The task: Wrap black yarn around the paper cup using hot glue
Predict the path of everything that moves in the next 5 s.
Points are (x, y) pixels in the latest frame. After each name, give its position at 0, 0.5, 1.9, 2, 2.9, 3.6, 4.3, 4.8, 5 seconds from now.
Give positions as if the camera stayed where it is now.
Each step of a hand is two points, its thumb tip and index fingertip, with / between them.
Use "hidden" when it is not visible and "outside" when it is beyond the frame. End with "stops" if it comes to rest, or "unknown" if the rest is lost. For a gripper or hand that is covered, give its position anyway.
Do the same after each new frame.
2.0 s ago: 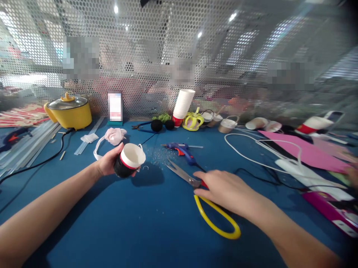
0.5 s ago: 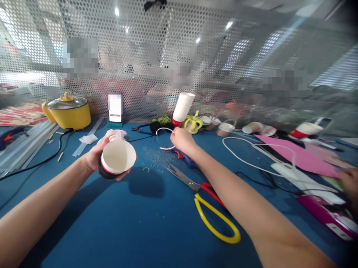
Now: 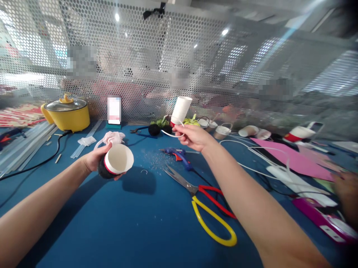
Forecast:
paper cup wrapped in black yarn: (116, 162) (114, 150) (123, 154) (127, 158) (143, 164) (155, 160) (155, 158) (151, 164) (148, 169)
white paper cup rim strip: (175, 136) (180, 129) hidden hidden hidden hidden hidden hidden hidden
black yarn strand: (147, 144) (147, 144) (147, 144) (147, 144) (147, 144) (147, 144) (148, 184) (151, 187) (151, 187)
left hand: (111, 144)/(130, 162) (106, 131)/(128, 145) (115, 136)/(134, 149) (118, 140)/(138, 154) (148, 175)/(147, 163) (146, 173)/(145, 156) (137, 163)/(138, 165) (142, 170)/(146, 157) (147, 179)/(146, 156)

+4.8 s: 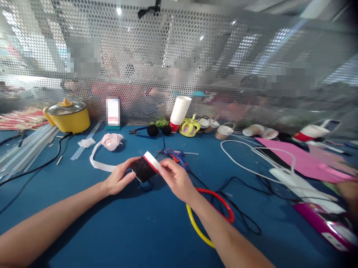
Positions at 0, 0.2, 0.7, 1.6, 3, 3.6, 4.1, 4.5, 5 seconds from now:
paper cup wrapped in black yarn: (145, 167) (143, 172) (139, 162) (108, 144) (144, 180) (143, 171) (139, 174) stops
blue hot glue gun: (176, 156) (176, 156) (176, 156) (192, 144) (190, 165) (177, 178) (167, 188) stops
black yarn strand: (146, 188) (146, 188) (143, 187) (152, 201) stops
left hand: (136, 172)/(141, 159) (141, 181)/(142, 157) (139, 171)/(136, 147) (109, 152)/(108, 132) (140, 187)/(140, 184) (144, 182)/(145, 177) stops
right hand: (160, 167)/(158, 170) (155, 170)/(154, 172) (145, 183)/(148, 185) (189, 154)/(189, 150) (178, 169)/(177, 171) (167, 189)/(174, 201) (162, 193)/(163, 193) stops

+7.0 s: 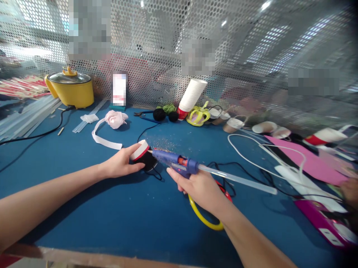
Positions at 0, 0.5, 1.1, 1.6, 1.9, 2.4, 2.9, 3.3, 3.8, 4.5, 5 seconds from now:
blue hot glue gun: (176, 162) (178, 160) (178, 159) (178, 158) (177, 160) (174, 165) (173, 166) (176, 158) (175, 161) (168, 171) (171, 166)
right hand: (169, 170)/(177, 183) (169, 168)/(179, 182) (170, 168)/(180, 182) (170, 167)/(179, 181) (169, 168)/(178, 181) (167, 173)/(171, 184) (165, 174)/(166, 176) (169, 166)/(177, 179) (168, 168)/(174, 181) (163, 175)/(168, 180) (164, 173)/(167, 174)

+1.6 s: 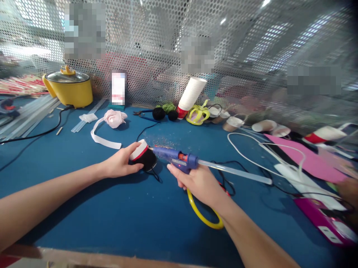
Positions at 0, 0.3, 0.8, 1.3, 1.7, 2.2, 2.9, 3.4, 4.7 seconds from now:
blue hot glue gun: (177, 158) (176, 160) (173, 165) (172, 166) (175, 158) (174, 161) (167, 171) (170, 166) (188, 144)
right hand: (170, 166)/(179, 180) (169, 167)/(177, 180) (166, 172)/(170, 183) (165, 173)/(165, 176) (168, 165)/(177, 179) (167, 168)/(174, 181) (162, 175)/(167, 179) (164, 173)/(166, 174) (177, 151)/(179, 157)

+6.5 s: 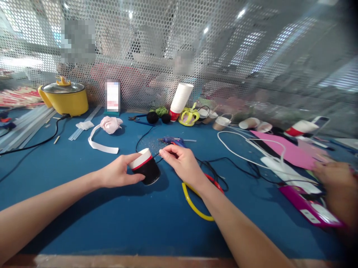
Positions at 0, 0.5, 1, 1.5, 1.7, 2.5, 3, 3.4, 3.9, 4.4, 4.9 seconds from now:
paper cup wrapped in black yarn: (145, 167) (147, 169) (148, 169) (144, 167) (143, 167) (143, 168) (144, 168) (138, 150) (144, 155) (102, 106) (129, 134)
blue hot glue gun: (175, 142) (175, 142) (175, 142) (175, 142) (175, 142) (175, 142) (175, 142) (175, 142) (178, 143) (197, 129) (195, 126)
black yarn strand: (158, 156) (156, 157) (155, 155) (149, 158) (147, 159) (149, 159) (149, 160) (155, 160) (152, 183) stops
left hand: (144, 176)/(148, 167) (144, 179)/(148, 169) (146, 180)/(150, 170) (150, 173)/(149, 170) (148, 172)/(147, 169) (146, 173)/(146, 172) (145, 171)/(148, 170) (138, 154)/(140, 154) (141, 161)/(142, 163) (102, 115)/(103, 113) (122, 134)/(126, 130)
right hand: (160, 151)/(160, 157) (156, 154)/(157, 161) (155, 153)/(155, 161) (152, 158)/(150, 163) (150, 159)/(147, 163) (153, 160)/(151, 165) (152, 161)/(150, 165) (158, 165)/(162, 180) (183, 147)/(183, 145) (198, 140)/(202, 134) (188, 136)/(186, 132)

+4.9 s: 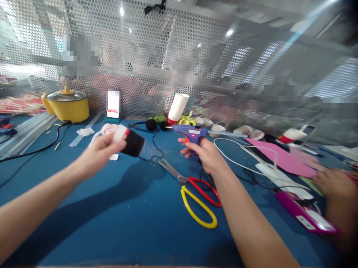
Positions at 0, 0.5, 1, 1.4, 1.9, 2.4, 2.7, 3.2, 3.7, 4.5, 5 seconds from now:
paper cup wrapped in black yarn: (129, 141) (139, 165) stops
blue hot glue gun: (191, 134) (170, 164) (166, 168) (166, 167) (165, 169) (167, 166) (167, 166) (168, 163) (168, 161) (163, 172) (165, 170)
left hand: (122, 141)/(126, 137) (139, 168)/(141, 167) (138, 169)/(139, 170) (138, 169)/(139, 168) stops
right hand: (184, 143)/(183, 139) (164, 173)/(171, 182) (162, 176)/(167, 183) (162, 176)/(166, 184) (160, 177)/(164, 183) (164, 173)/(165, 179) (163, 175)/(167, 182) (165, 171)/(167, 177) (164, 170)/(166, 177) (159, 179)/(164, 184) (161, 179)/(165, 185)

